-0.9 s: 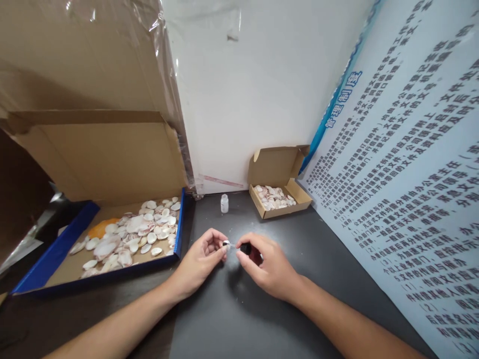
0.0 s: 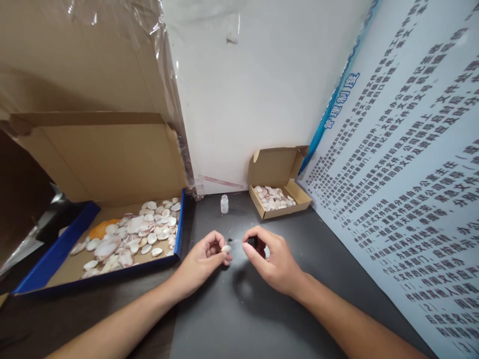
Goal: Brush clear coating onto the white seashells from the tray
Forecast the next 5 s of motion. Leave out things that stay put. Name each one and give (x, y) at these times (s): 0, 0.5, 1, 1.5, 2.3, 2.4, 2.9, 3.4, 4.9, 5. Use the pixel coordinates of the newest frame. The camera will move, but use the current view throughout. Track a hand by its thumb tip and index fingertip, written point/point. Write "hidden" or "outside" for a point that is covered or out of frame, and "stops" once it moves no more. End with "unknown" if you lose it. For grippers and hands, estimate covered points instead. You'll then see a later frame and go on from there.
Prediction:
small white seashell: (226, 249) (224, 246) (224, 242) (224, 239) (224, 238) (225, 238) (223, 239) (220, 237) (219, 246) (219, 245)
black bottle cap with brush: (251, 241) (252, 238) (249, 243) (247, 247) (249, 246) (246, 251) (244, 249) (244, 247) (246, 251) (243, 257)
left hand: (233, 250)/(223, 250) (229, 248)/(222, 253) (232, 245)/(225, 251) (228, 242)/(224, 246) (226, 239)/(222, 251) (226, 239)/(221, 250) (224, 238)/(219, 247) (222, 236)/(216, 244) (218, 246)/(215, 252) (219, 246)/(216, 251)
right hand: (244, 248)/(242, 248) (245, 245)/(244, 246) (242, 249)/(242, 248) (242, 250)/(240, 249) (241, 251)/(239, 250) (239, 254)/(237, 252) (242, 256)/(238, 254) (242, 250)/(236, 248) (241, 256)/(237, 258) (241, 259)/(234, 260)

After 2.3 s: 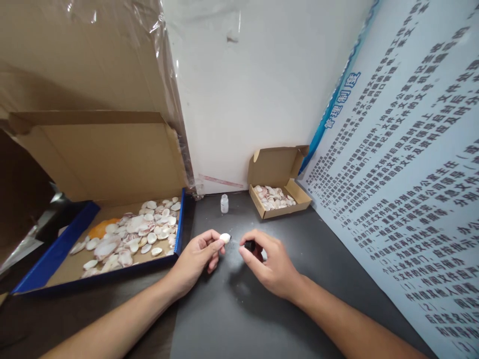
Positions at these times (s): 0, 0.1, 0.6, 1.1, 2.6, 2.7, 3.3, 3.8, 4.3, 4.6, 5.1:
small white seashell: (225, 237) (225, 237) (223, 239) (220, 236) (219, 245) (219, 244) (220, 246) stops
black bottle cap with brush: (249, 245) (246, 250) (244, 249) (244, 246) (246, 251) (243, 257) (245, 257) (246, 249) (247, 243) stops
left hand: (226, 238)/(222, 250) (226, 238)/(221, 249) (224, 238)/(220, 246) (222, 236)/(216, 244) (219, 245)/(215, 252) (219, 245)/(216, 251) (220, 246)/(218, 253) (223, 248)/(220, 252) stops
right hand: (241, 250)/(240, 250) (239, 254)/(237, 251) (242, 256)/(238, 253) (242, 250)/(236, 248) (242, 255)/(237, 257) (241, 258)/(235, 260) (243, 257)/(236, 260) (244, 250)/(236, 253) stops

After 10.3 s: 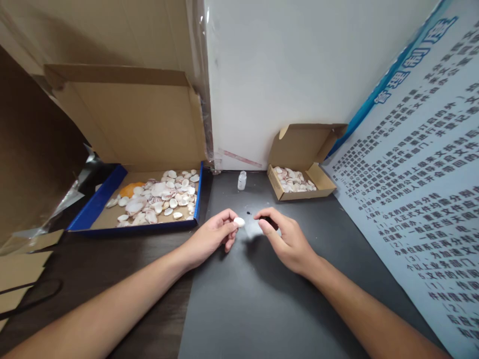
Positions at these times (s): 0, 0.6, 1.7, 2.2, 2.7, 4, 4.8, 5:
black bottle cap with brush: (265, 219) (262, 227) (267, 220) (267, 220) (265, 219) (266, 213) (267, 183) (260, 160)
left hand: (242, 222)/(237, 227) (249, 188)/(247, 193) (292, 191)/(304, 188) (294, 187)/(300, 188) (298, 190)/(300, 188) (262, 210)/(270, 213) (229, 195)/(230, 199) (234, 183)/(234, 188)
right hand: (262, 221)/(255, 223) (255, 226)/(250, 227) (259, 221)/(250, 218) (259, 221)/(251, 218) (259, 220)/(251, 219) (265, 218)/(260, 217) (263, 181)/(260, 181) (256, 162)/(255, 166)

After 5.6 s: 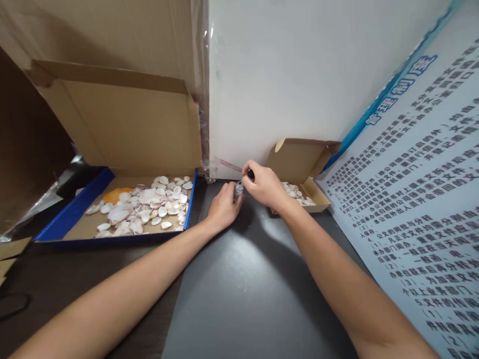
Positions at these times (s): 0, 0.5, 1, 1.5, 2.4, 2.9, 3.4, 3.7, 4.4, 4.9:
black bottle cap with brush: (250, 175) (256, 175) (253, 179) (253, 179) (260, 172) (256, 175) (258, 178) (259, 175) stops
small clear coating bottle: (238, 191) (248, 198) (247, 195) (248, 197) (245, 197) (247, 197) (248, 199) (247, 198) (246, 198) (244, 195)
left hand: (243, 196)/(241, 193) (253, 202)/(250, 199) (252, 200)/(247, 201) (253, 204)/(249, 200) (250, 203)/(244, 203) (250, 204)/(246, 204) (253, 205)/(247, 205) (252, 203)/(244, 205) (252, 203)/(245, 203) (251, 199)/(244, 199)
right hand: (247, 178)/(243, 177) (252, 178)/(249, 179) (252, 177)/(249, 177) (251, 182)/(247, 188) (257, 174)/(252, 178) (252, 179)/(247, 181) (254, 181)/(252, 187) (257, 179)/(255, 182) (259, 181)/(252, 184) (254, 174)/(247, 177)

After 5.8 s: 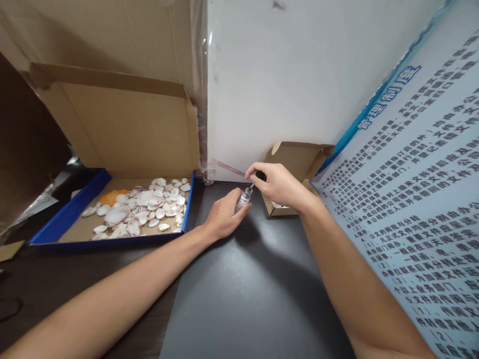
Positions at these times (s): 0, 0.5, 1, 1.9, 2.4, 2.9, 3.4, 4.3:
black bottle cap with brush: (258, 176) (258, 175) (260, 176) (258, 184) (257, 186) (260, 185) stops
right hand: (254, 177)/(247, 181) (252, 176)/(245, 180) (254, 179)/(248, 183) (253, 191)/(253, 194) (255, 193)/(257, 197) stops

